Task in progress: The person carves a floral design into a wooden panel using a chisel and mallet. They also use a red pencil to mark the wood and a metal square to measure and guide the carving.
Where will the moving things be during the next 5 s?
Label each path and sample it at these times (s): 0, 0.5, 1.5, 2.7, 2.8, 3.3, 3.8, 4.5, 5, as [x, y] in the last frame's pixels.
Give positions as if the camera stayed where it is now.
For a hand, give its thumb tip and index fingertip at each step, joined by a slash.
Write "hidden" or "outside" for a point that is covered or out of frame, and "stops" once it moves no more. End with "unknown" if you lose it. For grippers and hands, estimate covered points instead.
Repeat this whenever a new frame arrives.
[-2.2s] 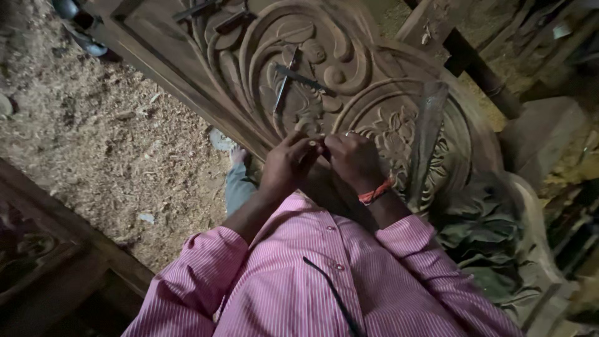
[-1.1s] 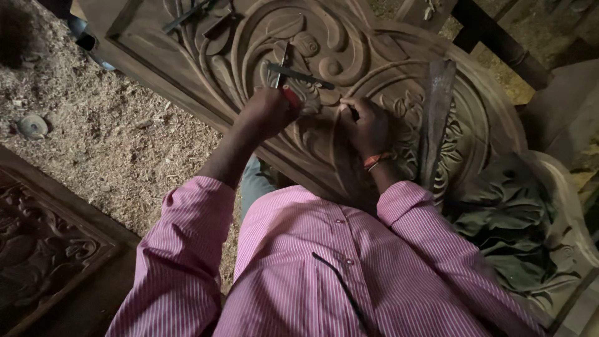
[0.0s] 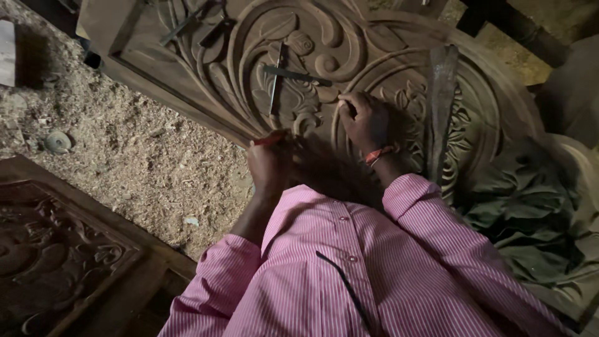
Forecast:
red pencil: [268, 139] [272, 156] [260, 144] [223, 94] [231, 73] [252, 46] [242, 101] [276, 145] [264, 147]
left hand: [286, 138]/[284, 129] [292, 150]/[290, 143] [284, 140]/[283, 138] [237, 85]/[239, 86] [238, 65]/[238, 65] [252, 59]/[244, 57] [251, 96]/[248, 100] [264, 135]/[260, 117] [275, 142]/[279, 152]

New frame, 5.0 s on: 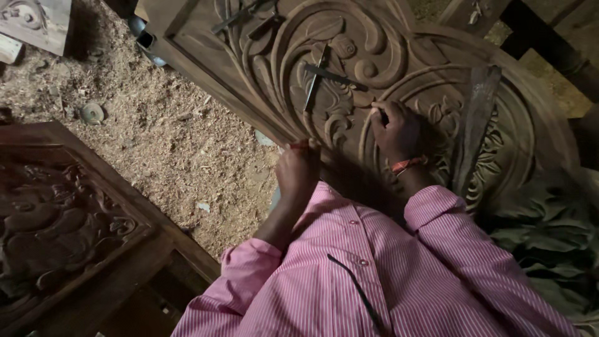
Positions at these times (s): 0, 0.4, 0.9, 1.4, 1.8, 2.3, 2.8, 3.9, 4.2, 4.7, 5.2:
red pencil: [299, 145] [260, 108] [278, 123] [252, 108] [309, 92] [328, 19] [306, 46] [317, 51] [308, 59] [297, 73] [302, 89]
left hand: [311, 142]/[312, 152] [279, 92]/[283, 94] [294, 110]/[298, 107] [266, 103]/[265, 90] [302, 92]/[307, 69] [288, 100]/[296, 75] [287, 110]/[294, 86] [291, 128]/[297, 112] [291, 128]/[301, 110] [291, 130]/[301, 112] [291, 129]/[299, 117]
right hand: [373, 111]/[374, 105] [374, 112]/[374, 106] [373, 109]/[374, 105] [371, 108]/[373, 103] [293, 100]/[302, 62] [330, 20]/[323, 13] [305, 40]/[298, 39] [301, 43]/[301, 43] [296, 58]/[295, 50] [287, 68]/[287, 64] [290, 85]/[291, 79]

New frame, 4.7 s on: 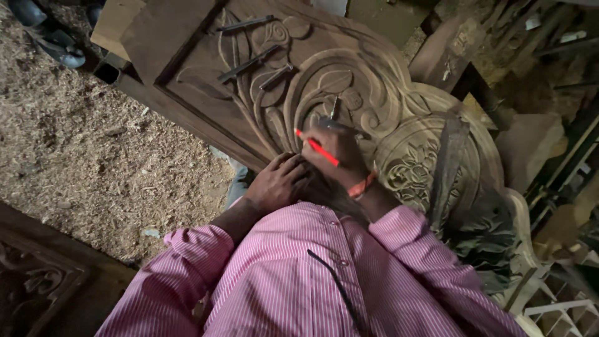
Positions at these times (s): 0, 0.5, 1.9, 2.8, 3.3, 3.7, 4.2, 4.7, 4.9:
red pencil: [317, 148] [322, 163] [321, 150] [310, 160] [316, 162] [325, 172] [332, 185] [336, 191] [331, 187]
left hand: [302, 194]/[310, 175] [304, 195]/[310, 181] [301, 180]/[301, 165] [306, 191]/[302, 174] [306, 205]/[304, 182] [314, 203]/[311, 174] [299, 199]/[297, 179] [300, 206]/[302, 184] [302, 211]/[304, 186]
right hand: [307, 142]/[307, 138] [310, 158]/[310, 152] [306, 150]/[301, 143] [296, 159]/[293, 148] [300, 162]/[297, 152] [310, 176]/[305, 161] [322, 193]/[320, 183] [323, 204]/[320, 188] [324, 205]/[318, 187]

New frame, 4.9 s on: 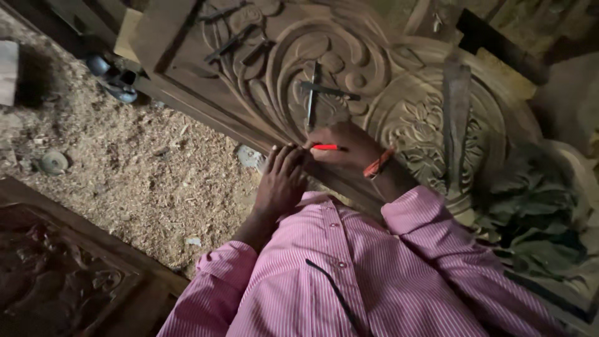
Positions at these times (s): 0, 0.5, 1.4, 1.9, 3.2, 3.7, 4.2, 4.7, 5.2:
red pencil: [326, 147] [288, 125] [273, 94] [283, 103] [369, 79] [365, 88] stops
dark flat steel chisel: [329, 91] [329, 91] [329, 91] [329, 91] [348, 81] [300, 103] [297, 74] [297, 101] [288, 112]
left hand: [306, 178]/[305, 154] [302, 170]/[285, 146] [273, 155]/[267, 133] [271, 155]/[264, 133] [331, 82]/[329, 82] [295, 108]/[292, 104] [255, 147]/[231, 135] [265, 128]/[246, 119] [283, 138]/[250, 107]
right hand: [316, 160]/[311, 146] [278, 128]/[270, 116] [259, 99]/[251, 93] [274, 114]/[269, 110] [354, 111]/[358, 102] [308, 103]/[312, 108] [279, 82]/[279, 77] [285, 102]/[287, 100] [285, 117]/[276, 109]

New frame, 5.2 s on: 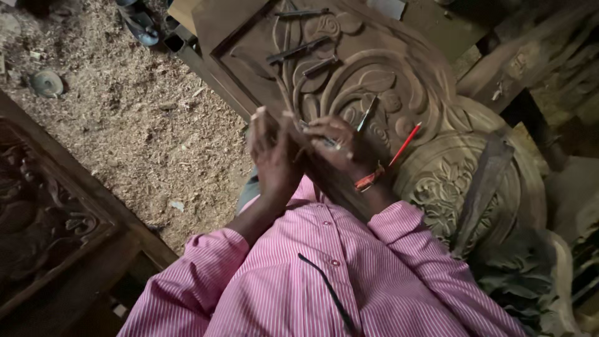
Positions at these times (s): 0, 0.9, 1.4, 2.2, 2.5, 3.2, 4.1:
dark flat steel chisel: [321, 138] [334, 131] [330, 115] [303, 144] [305, 139] [311, 159] [355, 132]
left hand: [305, 156]/[283, 118] [300, 144]/[280, 116] [303, 141]/[293, 110] [308, 149]/[305, 114] [306, 136]/[304, 104] [314, 162]/[318, 130] [336, 138]/[368, 119]
right hand: [315, 140]/[309, 130] [320, 130]/[317, 119] [321, 115]/[325, 105] [323, 143]/[325, 139] [321, 130]/[322, 127] [327, 156]/[331, 152] [335, 134]/[340, 127]

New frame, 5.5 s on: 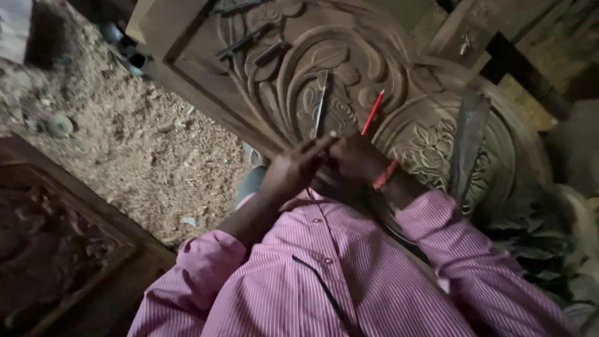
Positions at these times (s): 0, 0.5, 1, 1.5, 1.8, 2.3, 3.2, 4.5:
dark flat steel chisel: [327, 153] [321, 156] [316, 160] [313, 139] [280, 100] [306, 128] [277, 71] [256, 86]
left hand: [321, 162]/[332, 136] [317, 179]/[325, 147] [314, 159]/[307, 127] [310, 148]/[307, 120] [279, 106]/[276, 92] [300, 130]/[286, 100] [271, 91]/[260, 55] [272, 122]/[249, 98]
right hand: [323, 161]/[324, 152] [326, 167]/[325, 158] [320, 148]/[318, 138] [320, 143]/[322, 137] [295, 104]/[295, 100] [321, 117]/[317, 114] [286, 73]/[290, 69] [265, 104]/[252, 92]

